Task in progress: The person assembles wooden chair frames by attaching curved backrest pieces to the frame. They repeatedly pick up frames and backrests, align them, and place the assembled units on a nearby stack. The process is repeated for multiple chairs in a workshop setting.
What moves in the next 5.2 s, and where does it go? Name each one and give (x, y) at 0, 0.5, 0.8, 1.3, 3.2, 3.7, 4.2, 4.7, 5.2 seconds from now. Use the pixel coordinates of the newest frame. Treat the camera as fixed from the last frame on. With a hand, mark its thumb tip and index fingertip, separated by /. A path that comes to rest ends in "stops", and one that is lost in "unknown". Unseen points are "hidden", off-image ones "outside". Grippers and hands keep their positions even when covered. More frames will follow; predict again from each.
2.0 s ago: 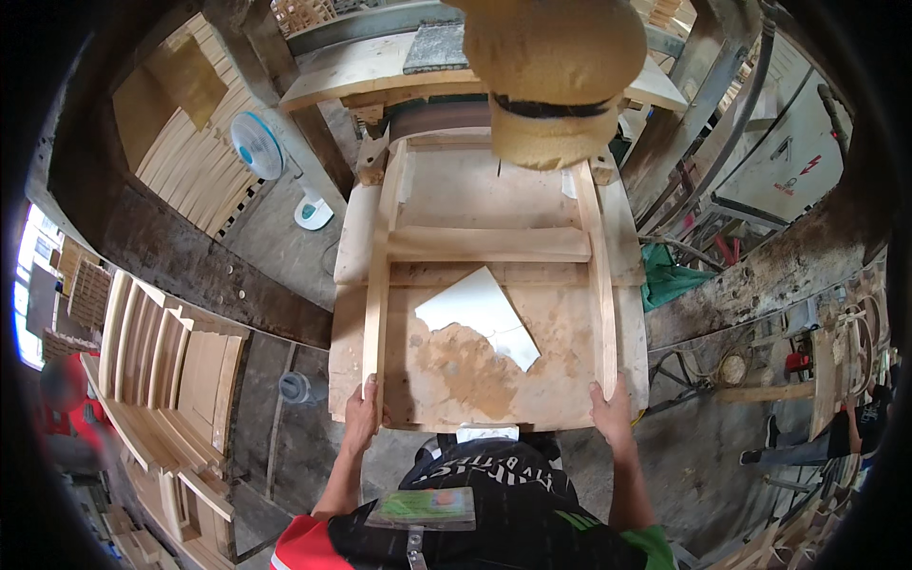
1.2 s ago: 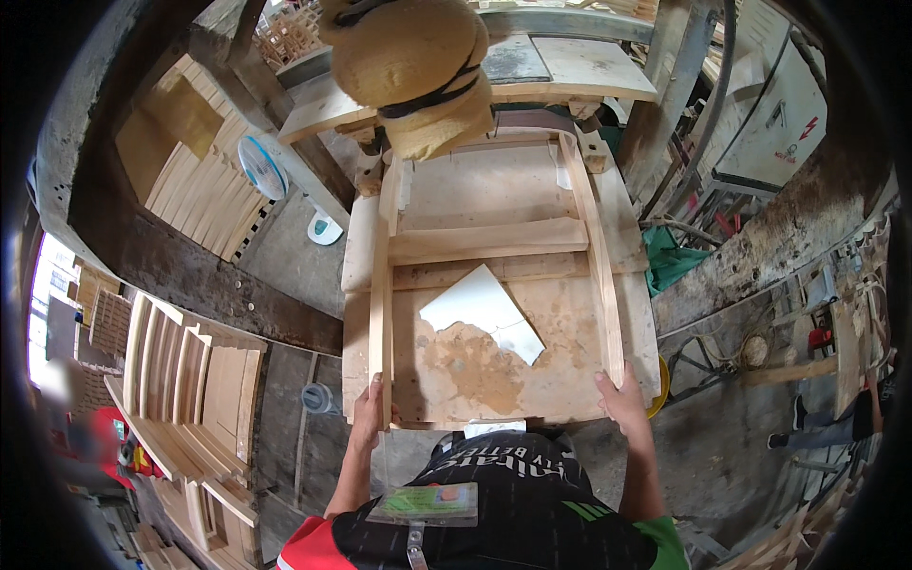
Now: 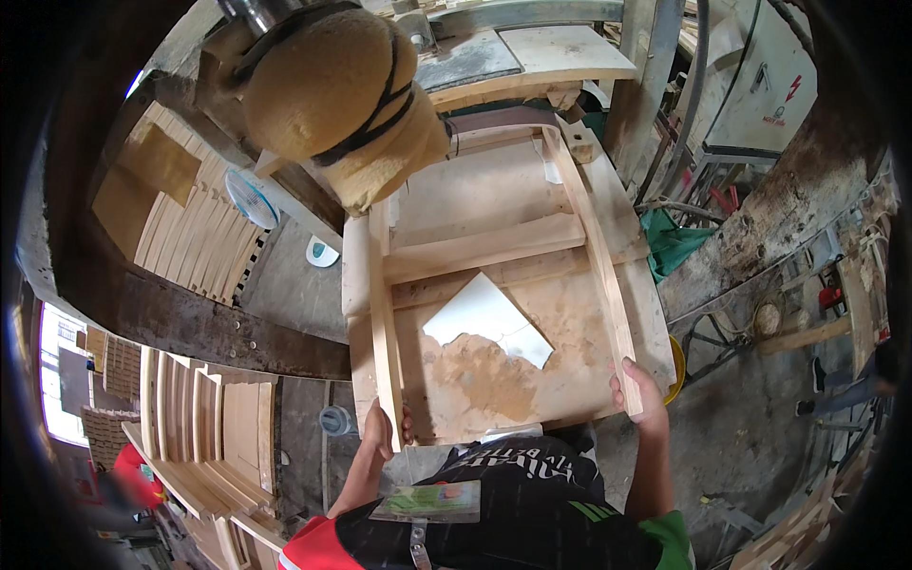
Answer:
wooden chair frame with attached backrest: (482, 245) (483, 245) (487, 242) (482, 250) (529, 315) (529, 321) (551, 339) (635, 450) (773, 482)
left hand: (384, 396)/(405, 411) (381, 395)/(403, 409) (380, 397)/(402, 410) (381, 400)/(402, 414) (386, 401)/(400, 399) (403, 364)/(416, 363) (441, 359)/(450, 353) (516, 414)/(513, 397) (710, 473)/(704, 428)
right hand: (626, 363)/(619, 371) (623, 363)/(613, 372) (622, 366)/(611, 368) (620, 364)/(611, 358) (629, 462)/(616, 460) (605, 428)/(610, 426) (628, 439)/(632, 430) (665, 519)/(669, 508) (711, 553)/(712, 544)

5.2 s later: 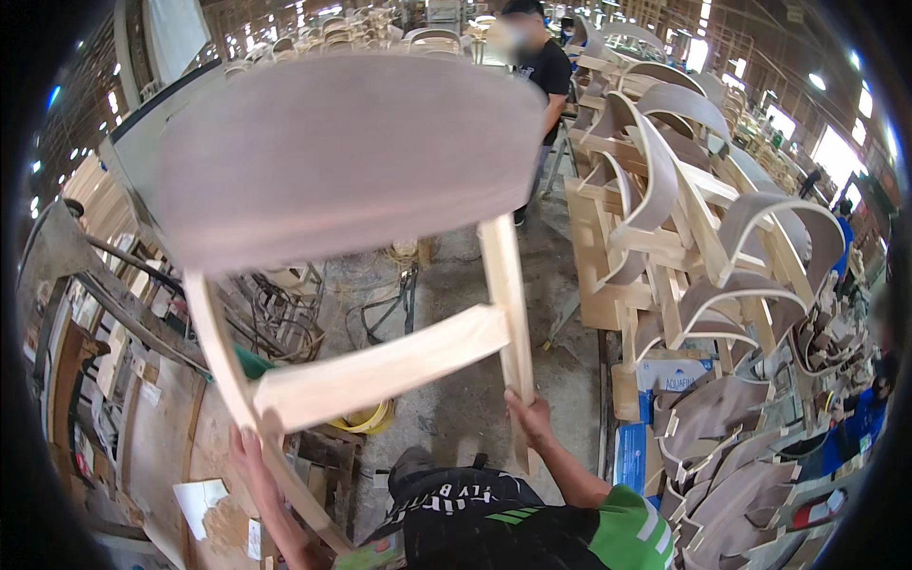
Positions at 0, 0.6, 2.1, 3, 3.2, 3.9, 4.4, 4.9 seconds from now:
wooden chair frame with attached backrest: (373, 335) (413, 188) (420, 119) (398, 135) (416, 127) stops
left hand: (245, 431)/(239, 416) (329, 312)/(321, 317) (373, 154)/(368, 165) (355, 181)/(341, 185) (366, 256)/(362, 269) (493, 375)/(505, 367) (498, 463)/(500, 447) (523, 556)/(521, 540)
right hand: (502, 394)/(504, 387) (499, 263)/(515, 271) (468, 144)/(470, 155) (455, 169)/(451, 176) (425, 169)/(422, 180) (340, 362)/(346, 360) (365, 446)/(368, 438) outside/(391, 567)

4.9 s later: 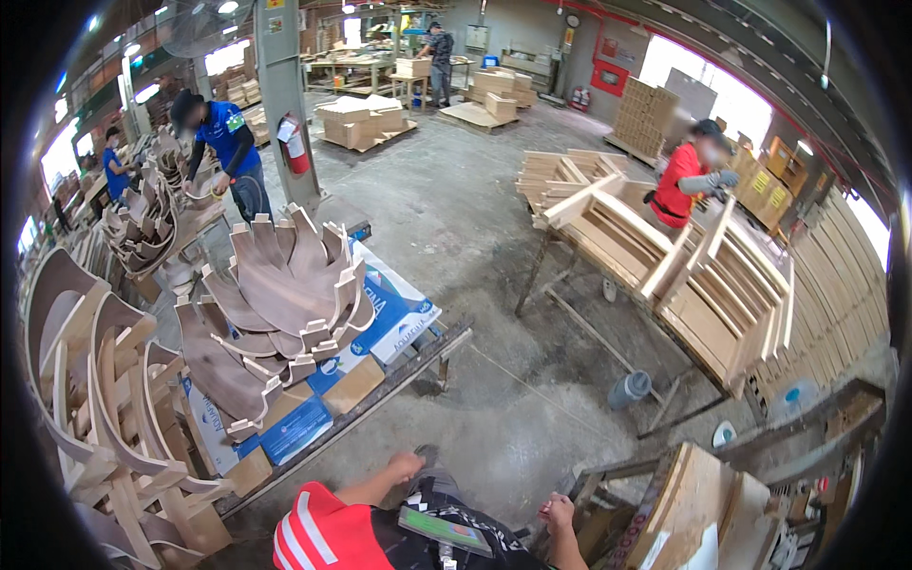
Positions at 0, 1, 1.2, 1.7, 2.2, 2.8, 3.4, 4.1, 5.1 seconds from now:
H-shaped light wooden chair frame: (630, 221) (626, 206) (634, 213) (624, 225) (614, 244) (633, 237) (641, 379) (673, 556) outside
left hand: (434, 457)/(425, 470) (536, 256)/(528, 262) (532, 249)/(523, 260) (534, 205)/(525, 224) (558, 245)/(551, 254) (540, 247)/(538, 252) (559, 303)/(559, 301) (660, 472)/(654, 465) (659, 545)/(671, 543)
right hand: (552, 492)/(549, 495) (647, 291)/(648, 298) (646, 291)/(648, 296) (640, 316)/(650, 311) (640, 349)/(642, 355) (639, 364)/(654, 360) (582, 489)/(585, 503) outside (459, 556)/(441, 563)

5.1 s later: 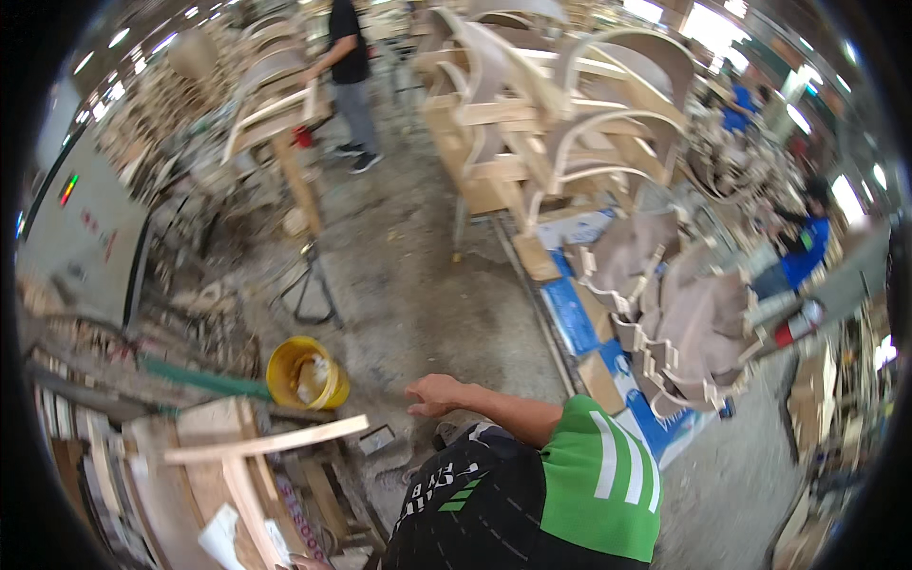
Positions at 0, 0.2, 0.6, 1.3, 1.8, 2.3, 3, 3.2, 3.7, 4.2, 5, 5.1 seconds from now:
H-shaped light wooden chair frame: (249, 510) (239, 484) (269, 542) stops
curved brown backrest panel: (708, 321) (708, 321) (701, 338) (708, 329) (640, 290) (524, 308) (297, 317) (224, 347) (155, 488) (159, 520) (173, 529) (172, 528)
left hand: (289, 552)/(279, 558) (274, 475)/(266, 477) (340, 404)/(338, 401) (378, 401)/(374, 397) (416, 366)/(394, 340) (424, 382)/(399, 372) (211, 434)/(202, 425) (211, 510)/(163, 507) outside outside outside outside
right hand: (411, 414)/(410, 395) (496, 339)/(500, 326) (727, 360)/(731, 365) (770, 289)/(767, 305) (798, 261)/(792, 269) (617, 155)/(595, 155) (281, 210)/(263, 169) (227, 231)/(205, 209) (130, 400)/(111, 393) (135, 454)/(124, 441) stops

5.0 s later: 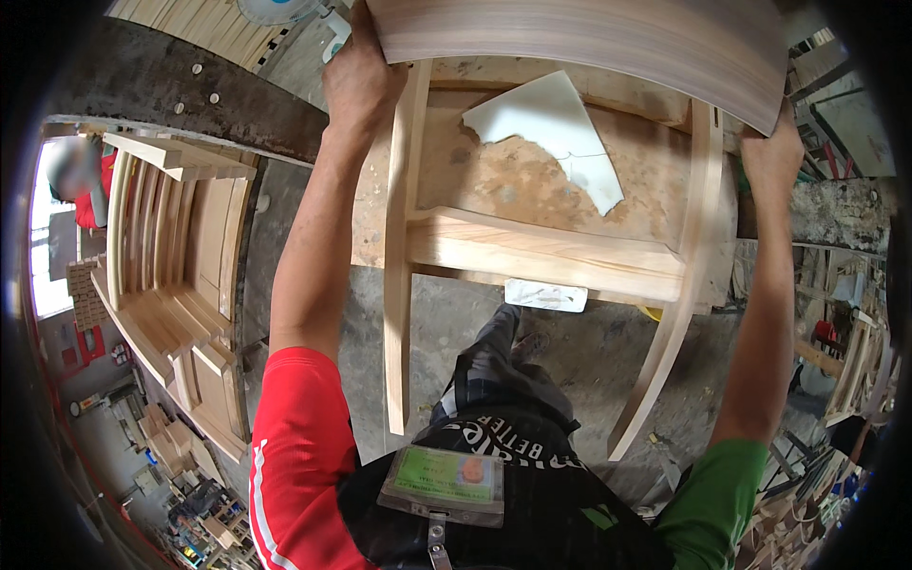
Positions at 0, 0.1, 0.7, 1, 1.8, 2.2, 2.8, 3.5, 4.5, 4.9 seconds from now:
H-shaped light wooden chair frame: (544, 256) (544, 256) (544, 256) (544, 256) (544, 256) (544, 256) (551, 251) (563, 152) (567, 64) (566, 58)
curved brown backrest panel: (591, 31) (593, 32) (606, 34) (682, 64) (626, 45) (572, 25) (578, 1) outside outside outside
left hand: (397, 42)/outside (403, 39)/outside (404, 38)/outside (397, 48)/outside (396, 39)/outside (397, 43)/outside (405, 75)/(373, 33) (415, 308)/(424, 321) (403, 163)/(411, 189) (412, 155)/(417, 177)
right hand: (754, 108)/(767, 90) (754, 108)/(767, 91) (750, 114)/(763, 92) (743, 96)/(757, 87) (733, 115)/(750, 100) unknown

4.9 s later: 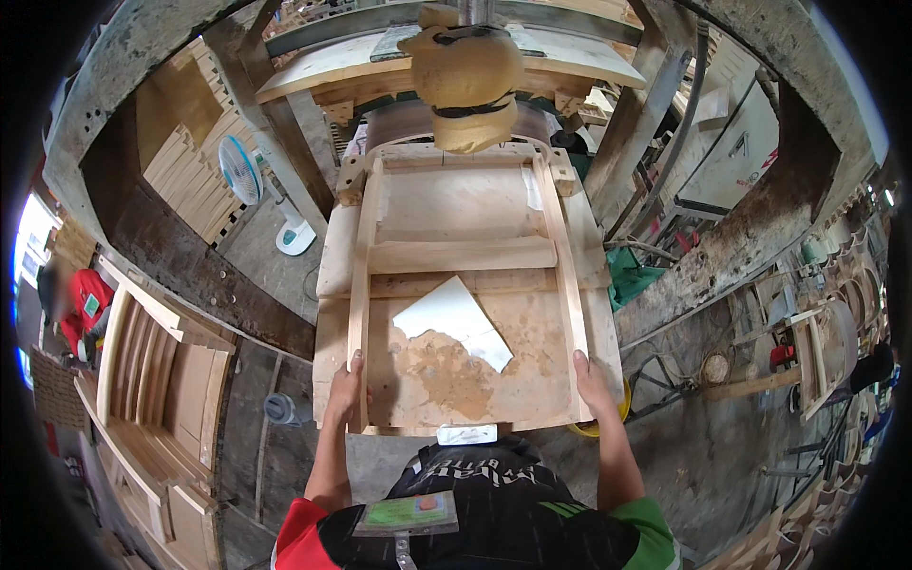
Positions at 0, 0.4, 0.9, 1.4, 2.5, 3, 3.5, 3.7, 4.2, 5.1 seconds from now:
curved brown backrest panel: (428, 123) (413, 129) (411, 133) (414, 140) (418, 142) (406, 147) (442, 142) (437, 143) (506, 141) (490, 140)
left hand: (360, 351)/(364, 365) (359, 352)/(363, 369) (356, 353)/(359, 369) (356, 352)/(361, 369) (358, 353)/(362, 366) (355, 353)/(360, 367) (359, 354)/(362, 367) (357, 354)/(362, 368) (358, 353)/(364, 366) (338, 366)/(364, 389)
right hand: (578, 350)/(575, 360) (577, 350)/(574, 363) (569, 360)/(572, 365) (569, 375)/(585, 368) (568, 371)/(584, 364) (569, 373)/(586, 365) (575, 373)/(589, 364) (573, 373)/(586, 364) (565, 375)/(581, 363) (583, 371)/(569, 382)

